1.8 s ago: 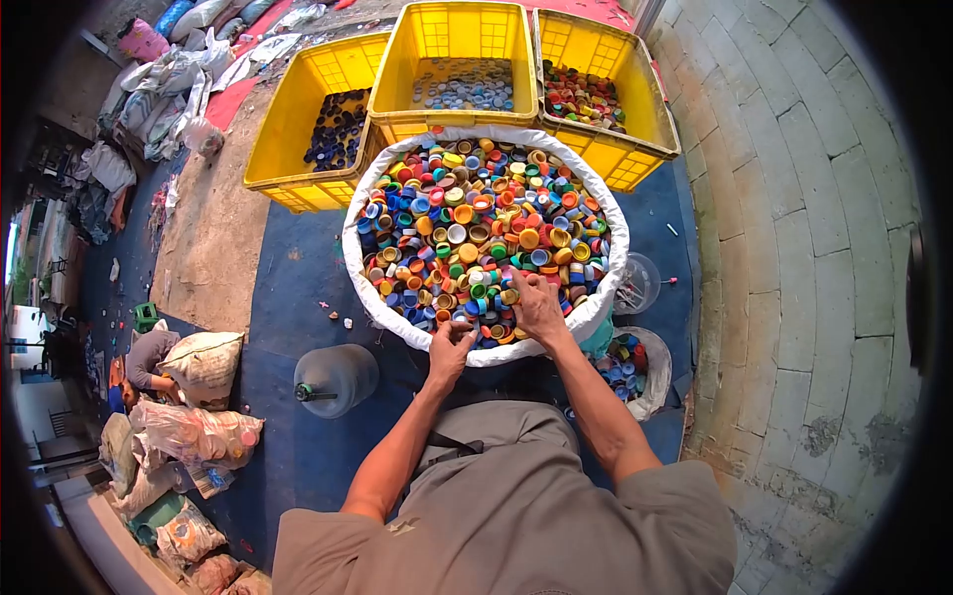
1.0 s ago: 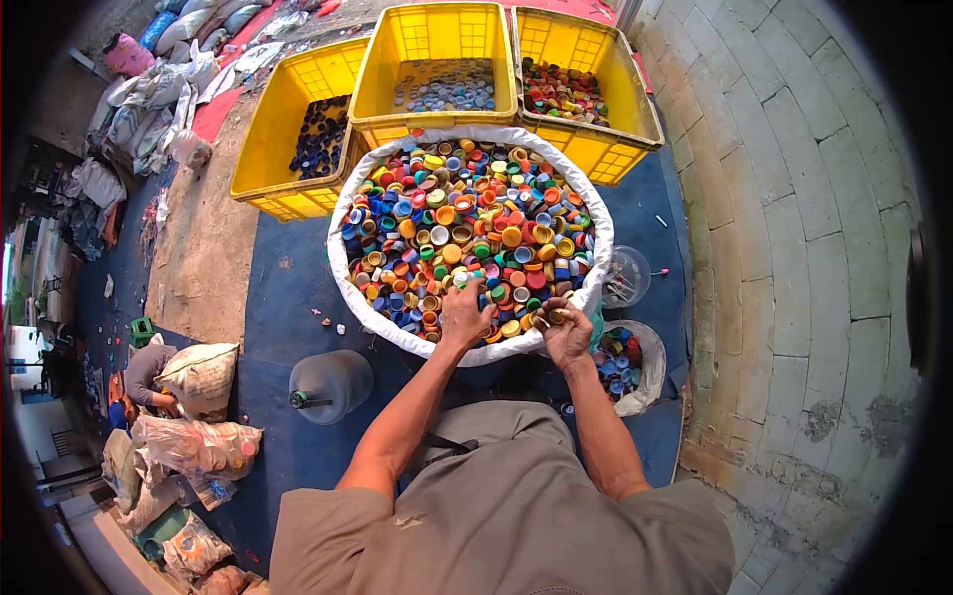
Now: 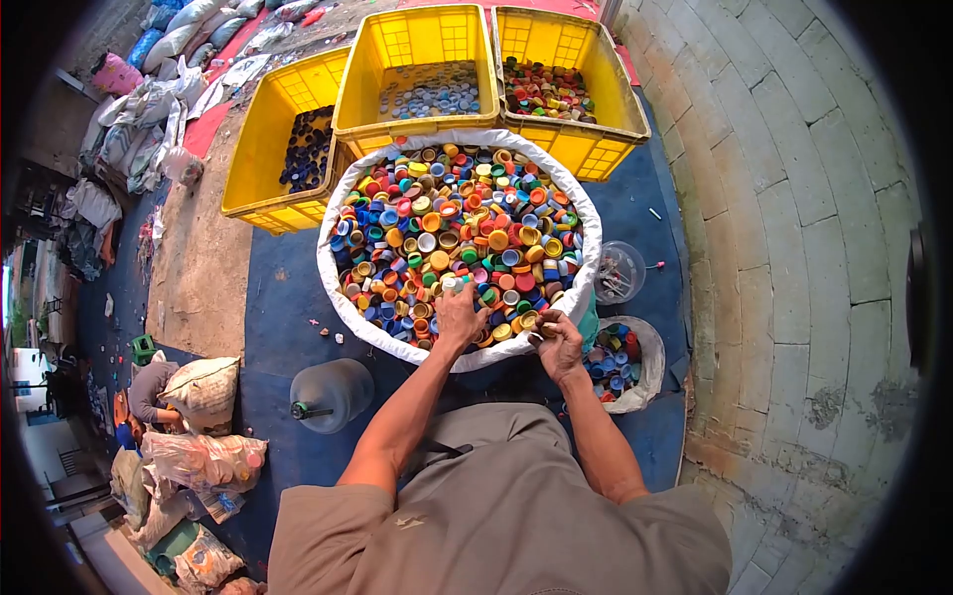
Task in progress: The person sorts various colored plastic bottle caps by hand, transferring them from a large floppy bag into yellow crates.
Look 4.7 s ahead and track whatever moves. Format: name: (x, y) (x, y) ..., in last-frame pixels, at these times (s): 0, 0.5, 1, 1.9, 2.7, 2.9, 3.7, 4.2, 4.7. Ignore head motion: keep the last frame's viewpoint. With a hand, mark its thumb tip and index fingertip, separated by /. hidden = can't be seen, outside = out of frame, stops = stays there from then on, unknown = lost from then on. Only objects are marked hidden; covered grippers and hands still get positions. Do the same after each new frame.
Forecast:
handful of gold bottle caps: (542, 332) (515, 317) (518, 322) (524, 333) (493, 328) (486, 327) (487, 329) (480, 322) (493, 309)
handful of gold bottle caps: hidden (413, 312) (407, 348) (429, 313) (443, 319) (423, 327) hidden hidden (429, 324)
green bottle cap: hidden hidden hidden (523, 319) (484, 315) (484, 313) (477, 311) (472, 314) hidden
left hand: (490, 310)/(476, 287) (405, 310)/(406, 302) (403, 329)/(401, 327) (446, 326)/(428, 306) (462, 321)/(453, 300) (419, 311)/(427, 321) (478, 329)/(470, 303) (474, 329)/(461, 309) (430, 317)/(432, 305)
right hand: (553, 325)/(546, 314) (499, 323)/(508, 319) (490, 341)/(507, 315) (537, 311)/(516, 305) (491, 302)/(475, 298) (495, 299)/(470, 296) (486, 310)/(472, 294) (476, 319)/(467, 300) (498, 290)/(484, 284)

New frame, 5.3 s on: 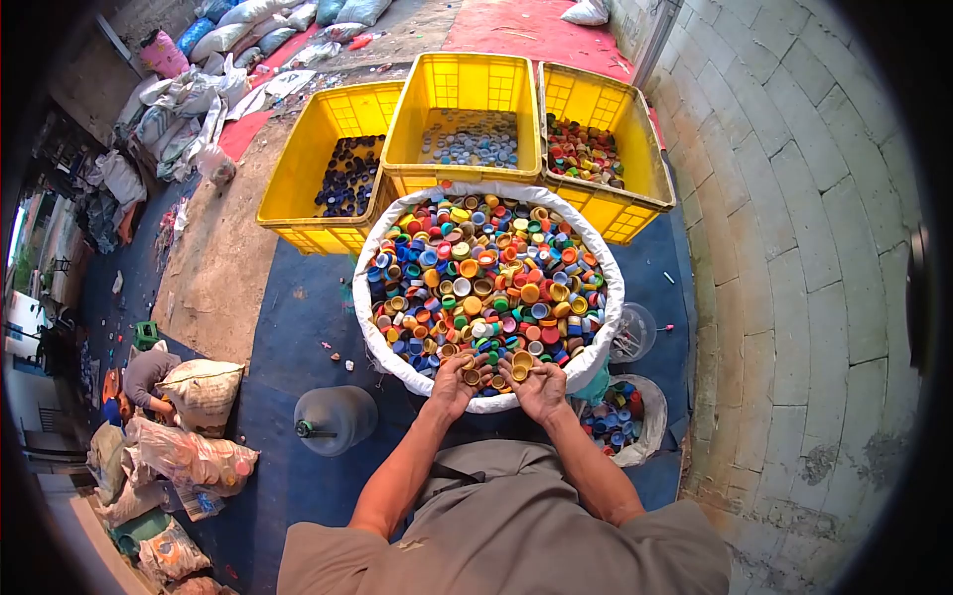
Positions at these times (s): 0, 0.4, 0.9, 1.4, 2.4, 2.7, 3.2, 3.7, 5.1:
handful of gold bottle caps: (520, 367) (598, 222) hidden hidden hidden hidden hidden hidden hidden
handful of gold bottle caps: (472, 373) (550, 215) hidden hidden hidden hidden hidden hidden hidden
handful of green bottle caps: hidden hidden hidden (494, 357) (525, 379) (537, 398) (531, 396) (531, 356) (544, 388)
left hand: (468, 357)/(474, 351) (540, 192)/(554, 197) (450, 290)/(454, 290) (452, 375)/(448, 371) (467, 353)/(481, 322) (470, 353)/(492, 323) (472, 356)/(490, 331) (462, 346)/(453, 325) (501, 348)/(488, 340)
right hand: (536, 368)/(518, 351) (633, 247)/(607, 221) (572, 356)/(581, 340) (496, 373)/(504, 345) (535, 373)/(526, 361) (547, 381)/(537, 383) (537, 381)/(527, 382) (516, 359)/(528, 350) (557, 372)/(543, 368)

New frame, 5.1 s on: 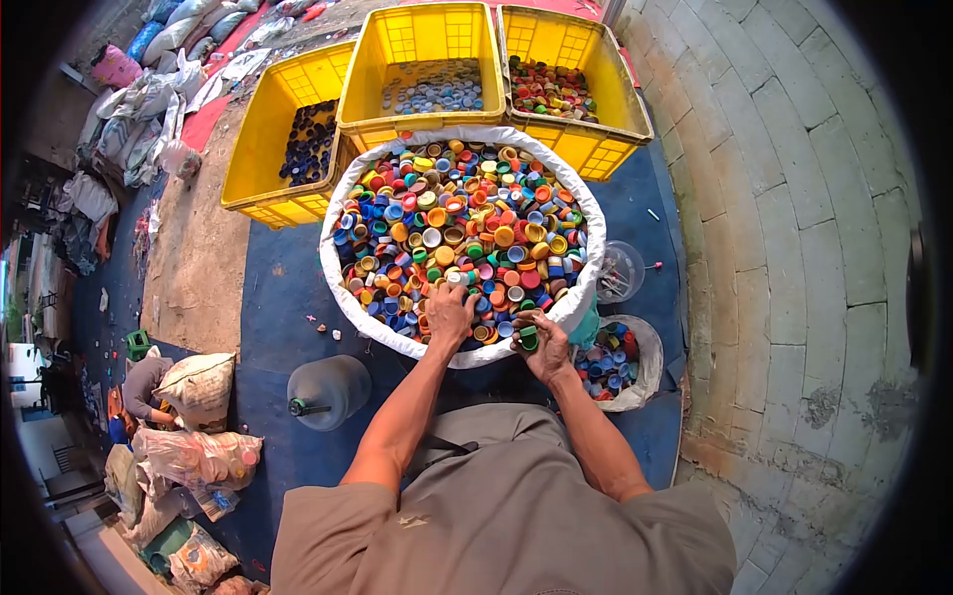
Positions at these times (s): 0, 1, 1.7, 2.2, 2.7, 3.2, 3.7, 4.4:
handful of green bottle caps: (527, 336) (503, 322) (573, 75) hidden hidden hidden hidden hidden
handful of gold bottle caps: hidden hidden hidden hidden hidden hidden (462, 295) (491, 342)
left hand: (478, 297)/(464, 290) (430, 295)/(446, 293) (477, 103)/(498, 126) (378, 302)/(393, 315) (412, 337)/(414, 337) (407, 346)/(409, 347) (417, 327)/(403, 313) (429, 312)/(417, 294)
right hand: (540, 318)/(524, 315) (518, 312)/(500, 296) (628, 172)/(612, 155) (522, 323)/(515, 318) (462, 300)/(468, 283) (434, 294)/(435, 267) (462, 294)/(459, 276) (496, 330)/(490, 327)

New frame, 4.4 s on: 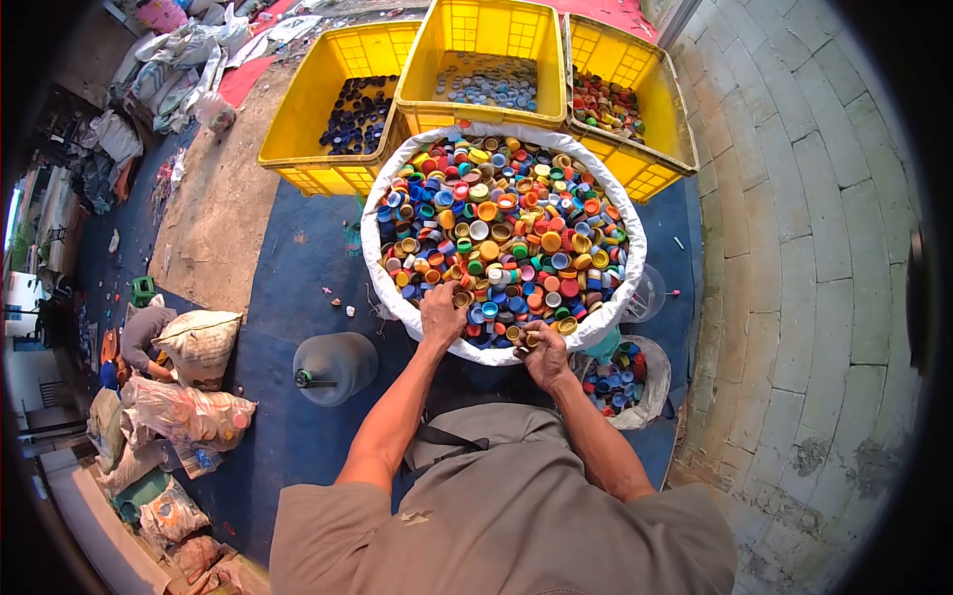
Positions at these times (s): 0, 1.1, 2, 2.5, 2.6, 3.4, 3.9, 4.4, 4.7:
handful of gold bottle caps: (527, 344) hidden (509, 338) (540, 317) (554, 309) (673, 108) hidden hidden hidden
handful of gold bottle caps: (460, 299) (413, 320) (438, 289) (459, 283) (479, 288) (651, 98) hidden hidden hidden
handful of gold bottle caps: hidden hidden hidden hidden hidden hidden hidden (469, 284) (487, 299)
left hand: (466, 305)/(458, 285) (430, 311)/(424, 314) (447, 294)/(437, 283) (457, 270)/(467, 258) (475, 271)/(489, 262) (577, 106)/(583, 128) (425, 292)/(433, 300) (427, 328)/(430, 330) (423, 330)/(426, 333)
right hand: (534, 332)/(529, 328) (473, 301)/(470, 298) (513, 329)/(509, 321) (554, 310)/(534, 297) (570, 310)/(551, 290) (687, 203)/(678, 184) (566, 331)/(559, 328) (478, 301)/(466, 278) (472, 300)/(458, 279)

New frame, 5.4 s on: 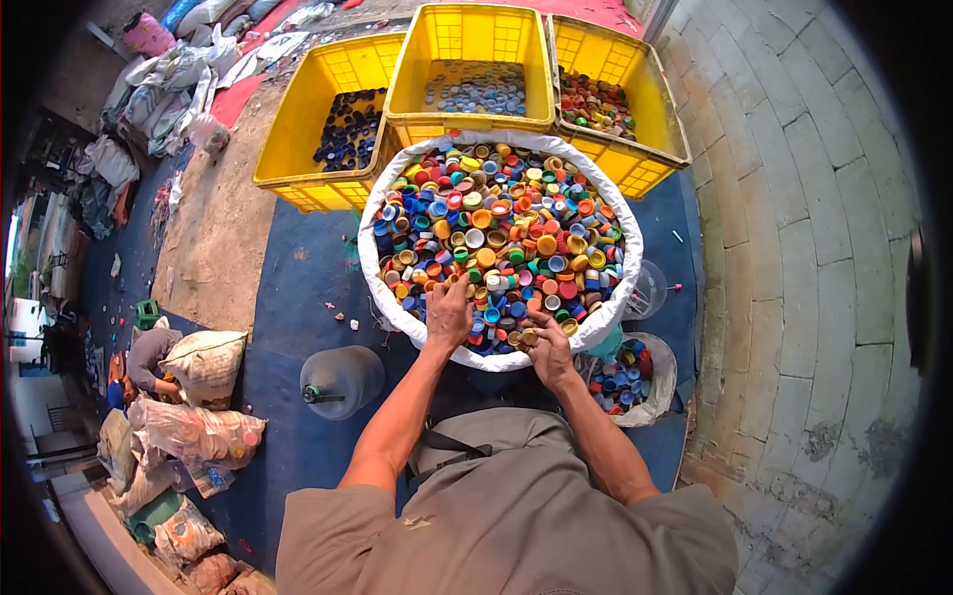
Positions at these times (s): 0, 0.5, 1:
left hand: (469, 305)/(467, 276) (466, 300)/(464, 275) (416, 316)/(418, 311)
right hand: (538, 328)/(531, 313) (539, 337)/(530, 332) (491, 298)/(482, 279)

